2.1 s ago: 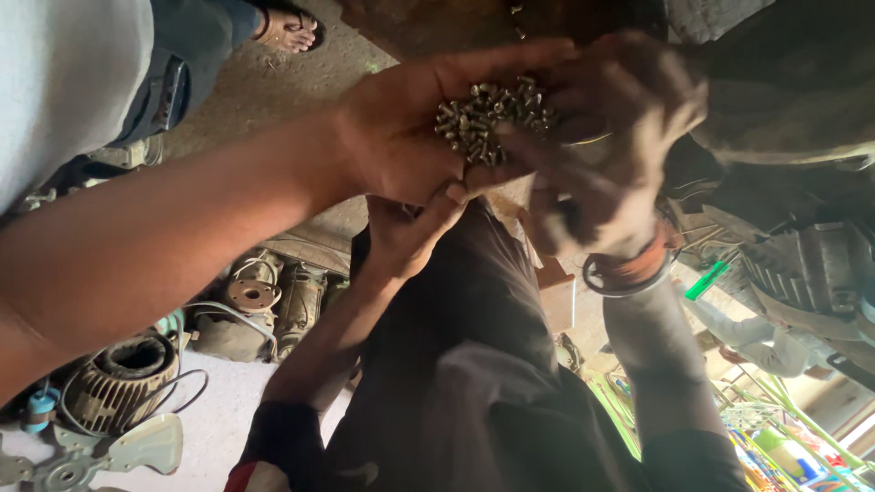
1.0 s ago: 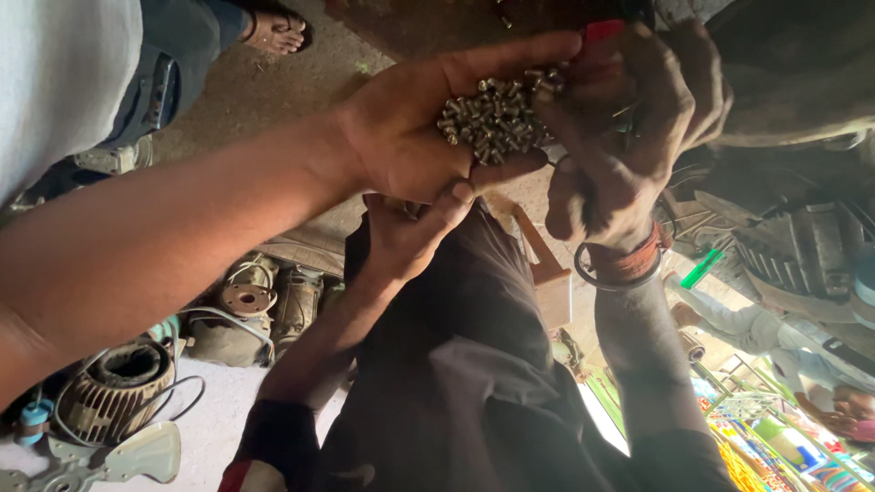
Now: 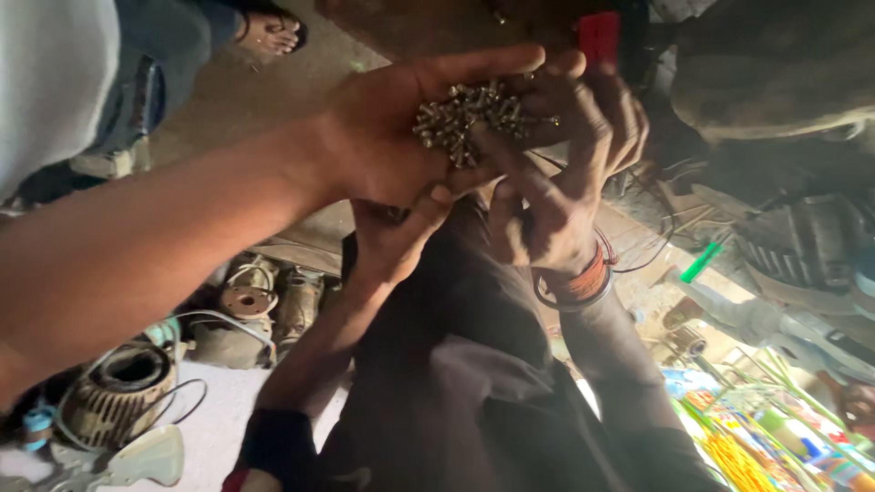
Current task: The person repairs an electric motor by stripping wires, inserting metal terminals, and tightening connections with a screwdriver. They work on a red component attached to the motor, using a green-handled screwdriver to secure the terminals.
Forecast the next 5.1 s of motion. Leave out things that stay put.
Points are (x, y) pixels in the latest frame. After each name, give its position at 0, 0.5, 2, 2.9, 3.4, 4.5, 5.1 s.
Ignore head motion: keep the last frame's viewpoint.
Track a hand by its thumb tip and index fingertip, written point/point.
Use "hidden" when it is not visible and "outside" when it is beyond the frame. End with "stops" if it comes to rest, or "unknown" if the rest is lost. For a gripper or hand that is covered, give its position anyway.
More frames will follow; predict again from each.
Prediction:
red plastic terminal block: (599, 38) (599, 38) (599, 38) (599, 38) (561, 40) (656, 306) (661, 312)
left hand: (518, 62)/(569, 67) (533, 64)/(574, 77) (504, 63)/(559, 65) (580, 150)/(578, 99) (569, 71)/(560, 12) (641, 288)/(605, 294) (647, 295)/(604, 309)
right hand: (507, 177)/(488, 125) (484, 196)/(468, 140) (494, 124)/(508, 88) (595, 227)/(604, 221) (584, 277)/(594, 281) (625, 321)/(654, 309) (634, 317)/(654, 308)

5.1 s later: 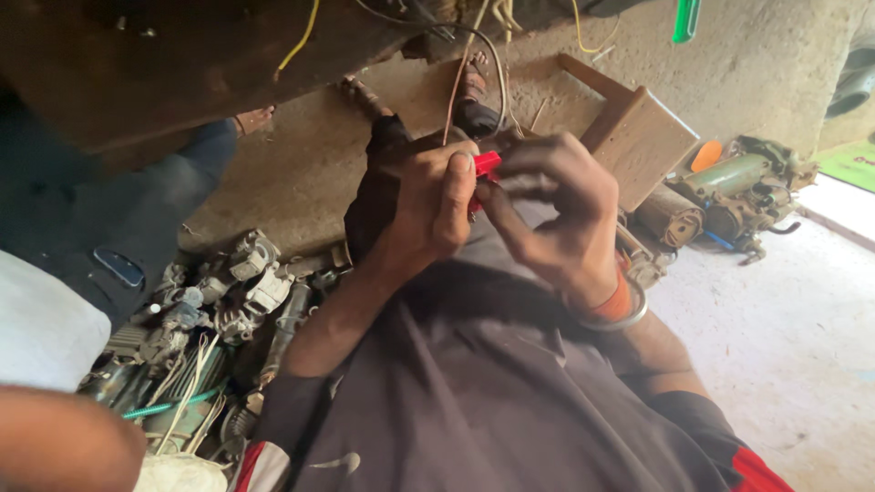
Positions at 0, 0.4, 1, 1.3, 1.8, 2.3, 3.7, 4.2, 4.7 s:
red plastic terminal block: (485, 165) (511, 155) (537, 20) outside hidden hidden hidden hidden hidden
green-handled screwdriver: (686, 19) (686, 19) hidden hidden hidden hidden (531, 136) (533, 142) (538, 127)
left hand: (470, 155)/(474, 193) (485, 134)/(496, 158) (445, 7)/outside (468, 14)/outside (520, 3)/outside (490, 67)/(509, 28) outside outside outside
right hand: (485, 186)/(493, 159) (517, 161)/(526, 129) (550, 59)/(588, 52) (548, 5)/outside outside outside (545, 250)/(566, 229) (537, 250)/(533, 228) (538, 246)/(542, 224)

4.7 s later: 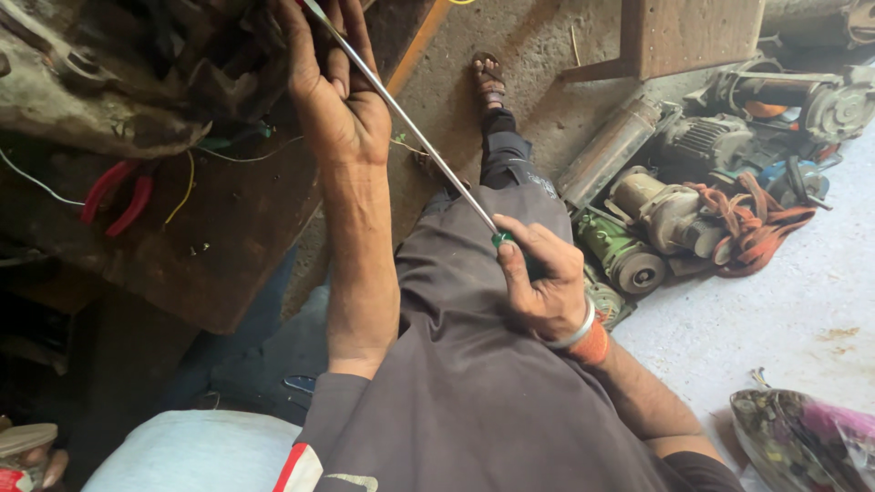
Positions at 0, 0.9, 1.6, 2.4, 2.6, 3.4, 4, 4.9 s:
green-handled screwdriver: (424, 144) (435, 144) (441, 150) (435, 155) (435, 156) (452, 166) (454, 143) (464, 164)
left hand: (293, 18)/outside (282, 19)/outside (286, 23)/outside (307, 23)/outside (307, 24)/outside (311, 29)/outside (312, 19)/outside (319, 99)/(398, 53)
right hand: (504, 244)/(498, 219) (516, 245)/(520, 226) (515, 257)/(518, 238) (492, 269)/(498, 239) (495, 269)/(502, 240) (528, 261)/(504, 261) (522, 246)/(516, 233) (529, 267)/(524, 244)

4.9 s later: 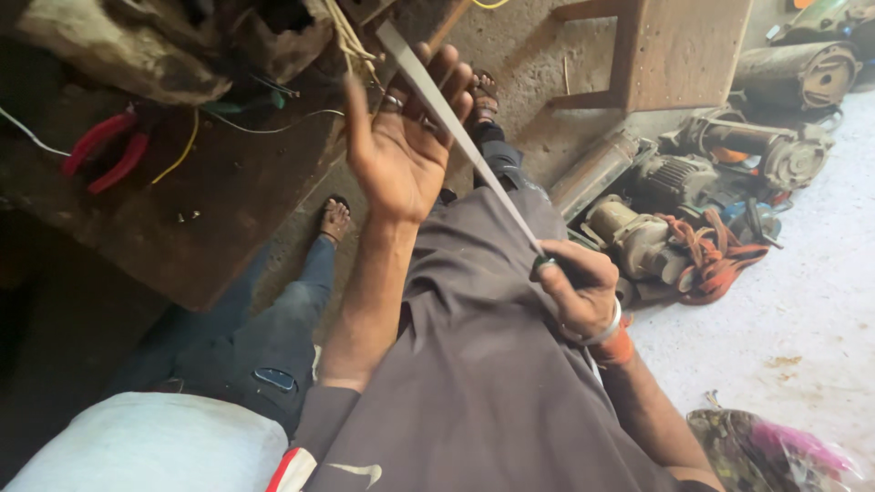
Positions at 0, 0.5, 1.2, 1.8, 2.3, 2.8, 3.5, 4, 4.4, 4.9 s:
red plastic terminal block: hidden hidden hidden outside (478, 3) outside outside outside outside outside
green-handled screwdriver: (476, 161) (456, 169) (379, 120) hidden hidden hidden hidden hidden hidden hidden
small metal screw: hidden (444, 104) (567, 39) (535, 7) (553, 15) hidden hidden hidden hidden hidden
left hand: (341, 86)/(420, 47) (415, 95)/(485, 65) (427, 50)/(423, 37) (456, 84)/(424, 64) (447, 103)/(423, 78) (449, 126)/(431, 96) (428, 190)/(431, 161) (412, 115)/(394, 93) (436, 81)/(412, 67) (415, 62)/(388, 63)
right hand: (538, 264)/(533, 242) (519, 174)/(520, 142) (576, 45)/(569, 46) (557, 9)/(531, 3) (575, 29)/(567, 12) (582, 25)/outside (580, 16)/outside (558, 9)/outside outside outside

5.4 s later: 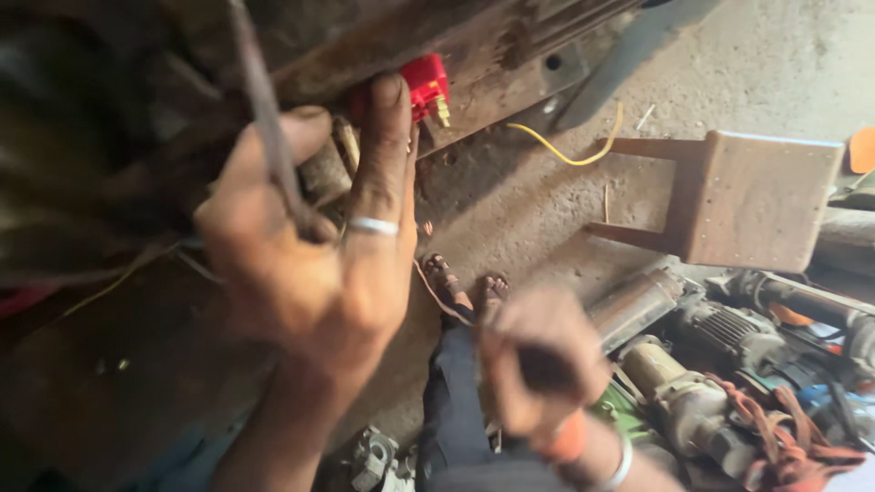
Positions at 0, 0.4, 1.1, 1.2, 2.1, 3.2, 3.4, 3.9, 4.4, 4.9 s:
red plastic terminal block: (425, 85) (459, 87) hidden hidden (432, 88) (453, 100) (458, 99) (458, 98) (446, 103) (435, 108)
green-handled screwdriver: (271, 137) (346, 120) (418, 313) (431, 316) (631, 360) (498, 287) (497, 286) (536, 307) (535, 298) (511, 308)
left hand: (394, 116)/(340, 129) (444, 130)/(454, 88) (428, 134)/(405, 91) (428, 139)/(405, 96) (415, 146)/(401, 99) (422, 166)/(431, 119) (421, 172)/(431, 113) (432, 157)/(433, 119) (420, 146)/(381, 116) (415, 156)/(393, 134)
right hand: (476, 306)/(481, 293) (378, 317)/(386, 279) (398, 320)/(394, 285) (427, 327)/(425, 290) (629, 464)/(621, 420) (537, 442)/(545, 403) (540, 449)/(545, 406) (591, 460)/(607, 427) (584, 444)/(556, 427) (566, 448)/(548, 435)

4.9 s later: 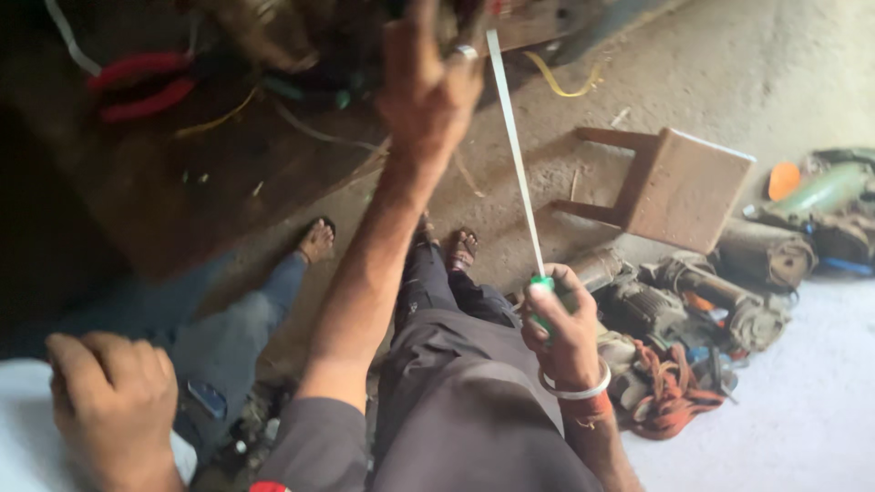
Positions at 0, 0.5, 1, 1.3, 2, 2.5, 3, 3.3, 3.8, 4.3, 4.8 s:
red plastic terminal block: outside outside (492, 0) outside outside outside outside outside (485, 4) outside outside
green-handled screwdriver: (521, 180) (526, 178) (524, 173) (539, 171) (533, 176) (529, 167) (537, 165) (573, 146) (638, 153) (620, 13) (649, 17)
left hand: (478, 38)/(476, 4) (474, 29)/outside (475, 28)/outside (473, 27)/outside (478, 25)/outside (478, 16)/outside (482, 2)/outside (482, 1)/outside (478, 18)/(467, 4) (475, 13)/outside (476, 10)/outside
right hand: (547, 287)/(534, 282) (555, 271)/(541, 268) (559, 259)/(531, 264) (554, 265)/(571, 248) (562, 253)/(539, 240) (558, 248)/(533, 246) (556, 259)/(555, 242) (577, 251)/(573, 235) (611, 233)/(605, 219) (603, 30)/outside (515, 42)/(523, 15)

